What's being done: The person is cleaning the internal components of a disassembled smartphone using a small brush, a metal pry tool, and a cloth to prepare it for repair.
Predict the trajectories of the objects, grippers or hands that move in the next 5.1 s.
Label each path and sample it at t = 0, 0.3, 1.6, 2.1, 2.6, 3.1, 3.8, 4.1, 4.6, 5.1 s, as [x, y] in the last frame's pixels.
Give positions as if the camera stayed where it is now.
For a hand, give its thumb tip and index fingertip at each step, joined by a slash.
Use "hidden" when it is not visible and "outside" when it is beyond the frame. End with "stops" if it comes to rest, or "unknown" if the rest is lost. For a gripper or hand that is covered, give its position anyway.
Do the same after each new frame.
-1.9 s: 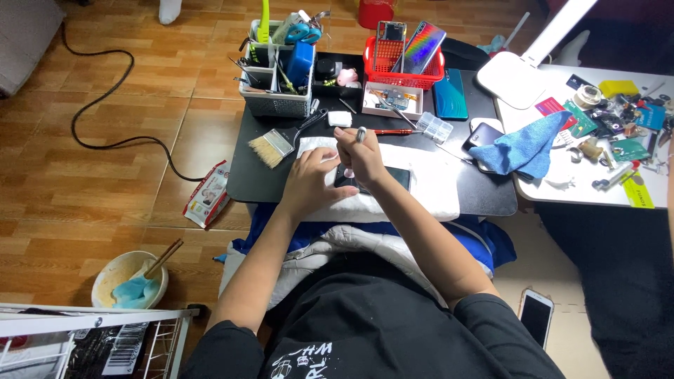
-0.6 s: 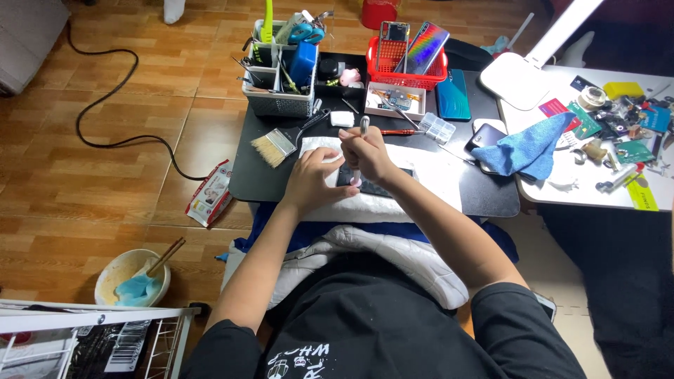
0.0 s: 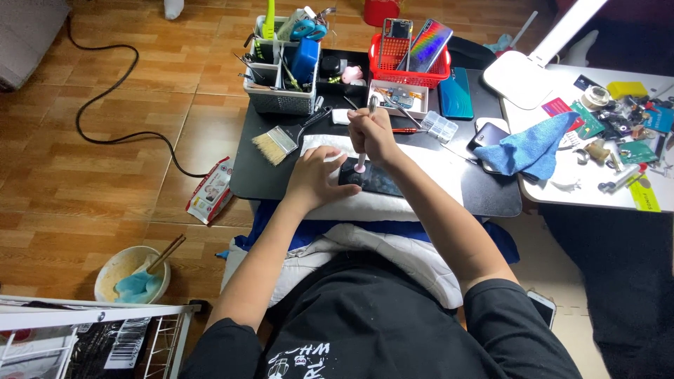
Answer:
white toothbrush with pink end: [368, 134] [370, 129] [378, 150] [379, 165] [434, 168] [393, 166] [387, 157] [386, 150] [387, 144] [385, 139]
right hand: [349, 111]/[364, 138] [352, 106]/[368, 130] [359, 129]/[372, 152] [361, 142]/[376, 165] [441, 141]/[448, 167] [382, 141]/[388, 170] [378, 130]/[383, 165] [378, 122]/[385, 156] [382, 116]/[385, 149] [383, 104]/[383, 138]

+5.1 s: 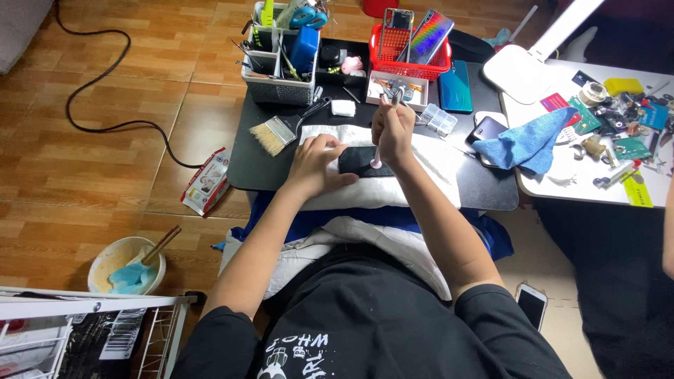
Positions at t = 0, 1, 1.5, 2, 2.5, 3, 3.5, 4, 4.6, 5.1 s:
white toothbrush with pink end: [388, 130] [392, 118] [398, 116] [390, 124] [391, 126] [405, 123] [395, 123] [389, 122] [396, 121] [394, 118]
right hand: [386, 95]/[385, 129] [400, 82]/[390, 110] [415, 80]/[403, 100] [382, 126]/[374, 117] [373, 140]/[382, 133] [380, 129]/[391, 129] [374, 138]/[380, 135] [369, 134]/[376, 131] [379, 121]/[385, 125] [375, 123]/[382, 126]

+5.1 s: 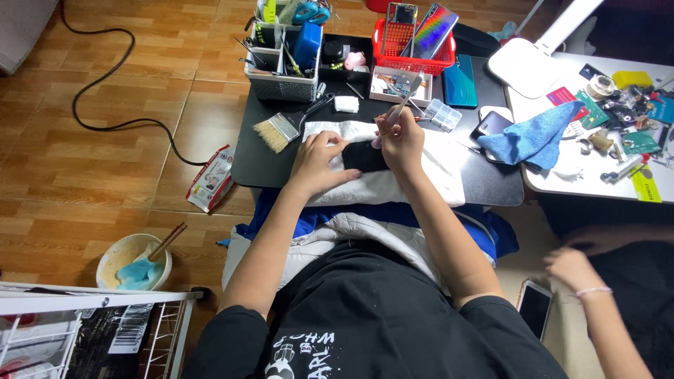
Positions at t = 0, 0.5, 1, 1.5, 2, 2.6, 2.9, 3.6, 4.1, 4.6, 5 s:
white toothbrush with pink end: [397, 113] [397, 111] [429, 109] [414, 110] [402, 110] [436, 117] [406, 110] [444, 112] [424, 131] [435, 107] [435, 132]
left hand: [358, 178]/[348, 147] [358, 177]/[349, 147] [358, 176]/[346, 146] [380, 174]/[368, 142] [391, 171]/[370, 143] stops
right hand: [378, 117]/[385, 121] [382, 113]/[388, 116] [408, 109]/[408, 113] [396, 114]/[399, 117] [388, 117]/[393, 120] [414, 122]/[418, 122] [391, 116]/[396, 117] [422, 133]/[426, 121] [408, 139]/[412, 140] [418, 120]/[421, 112] [419, 136]/[421, 141]

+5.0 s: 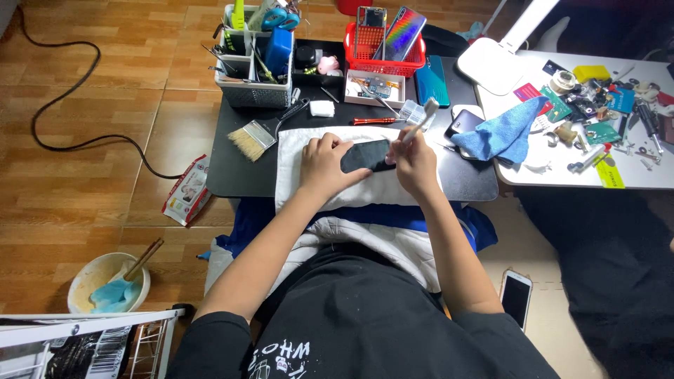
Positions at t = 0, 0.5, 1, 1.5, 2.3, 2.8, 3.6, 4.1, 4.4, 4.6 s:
white toothbrush with pink end: [411, 134] [405, 108] [400, 107] [437, 97] [414, 99] stops
black disassembled smartphone: [362, 157] [362, 157] [362, 159] [364, 158] [367, 159] [370, 158] [368, 156] [381, 176] [371, 169] [373, 173]
left hand: [368, 173]/[351, 147] [369, 173]/[351, 148] [368, 174]/[351, 148] [370, 178]/[348, 145] [370, 180]/[356, 135] [367, 179]/[371, 133] [367, 153]/[362, 142] [365, 173]/[397, 169] [363, 176]/[380, 156] [375, 179]/[372, 158]
right hand: [395, 138]/[398, 142] [391, 128]/[391, 115] [385, 116]/[388, 118] [421, 108]/[416, 107] [404, 109]/[402, 109] stops

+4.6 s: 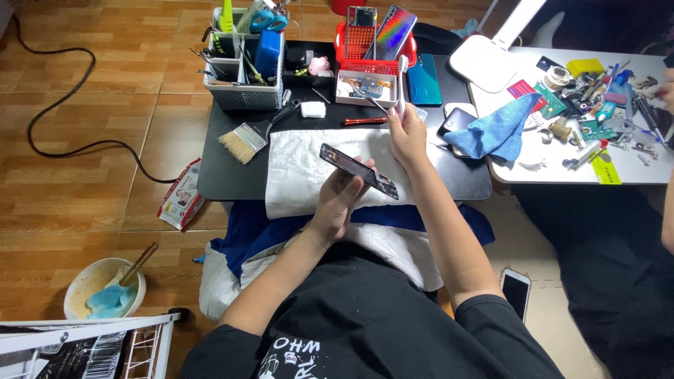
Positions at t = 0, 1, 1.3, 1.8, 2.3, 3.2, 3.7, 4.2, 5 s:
white toothbrush with pink end: [401, 96] [401, 95] [406, 96] [369, 116] [337, 122] [332, 119] [331, 127] [334, 133] [330, 145]
black disassembled smartphone: [359, 172] [346, 166] stops
left hand: [360, 177]/[358, 157] [336, 186]/[306, 135] [336, 181]/[316, 144] [343, 182]/[318, 148] [339, 183]/[319, 149] [338, 184]/[317, 149] [332, 181]/[319, 149] [331, 181]/[318, 149] [335, 184]/[324, 148]
right hand: [390, 109]/[390, 108] [391, 107]/[391, 109] [403, 105]/[395, 117] [356, 126]/[352, 122] [324, 131]/[326, 137] [325, 129]/[323, 139] [324, 139]/[322, 149] [325, 146]/[321, 154] [322, 157]/[320, 161]

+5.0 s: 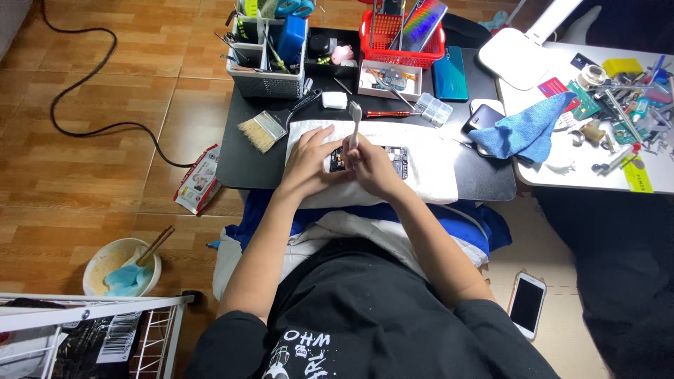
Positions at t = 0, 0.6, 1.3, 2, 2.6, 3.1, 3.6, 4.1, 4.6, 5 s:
white toothbrush with pink end: [354, 138] [372, 138] [377, 134] [378, 135] [384, 131] [373, 137] [365, 134] [367, 129] [373, 124] [376, 120]
black disassembled smartphone: [369, 161] [372, 159] [375, 158] [376, 158] [376, 152] [374, 144] [372, 127] [376, 115] stops
left hand: [355, 178]/[346, 141] [360, 175]/[345, 143] [363, 177]/[347, 143] [358, 178]/[347, 144] [359, 174]/[349, 140] [346, 152]/[350, 132] [368, 137]/[349, 128] [369, 128]/[351, 123] [360, 126]/[346, 132] [366, 127]/[348, 126]
right hand: [345, 150]/[342, 154] [364, 150]/[357, 153] [375, 141]/[362, 150] [376, 142]/[363, 150] [369, 137]/[369, 141] [358, 143]/[354, 137] [358, 143]/[344, 125] [359, 136]/[344, 123] [360, 125]/[356, 130] [362, 123]/[360, 132]

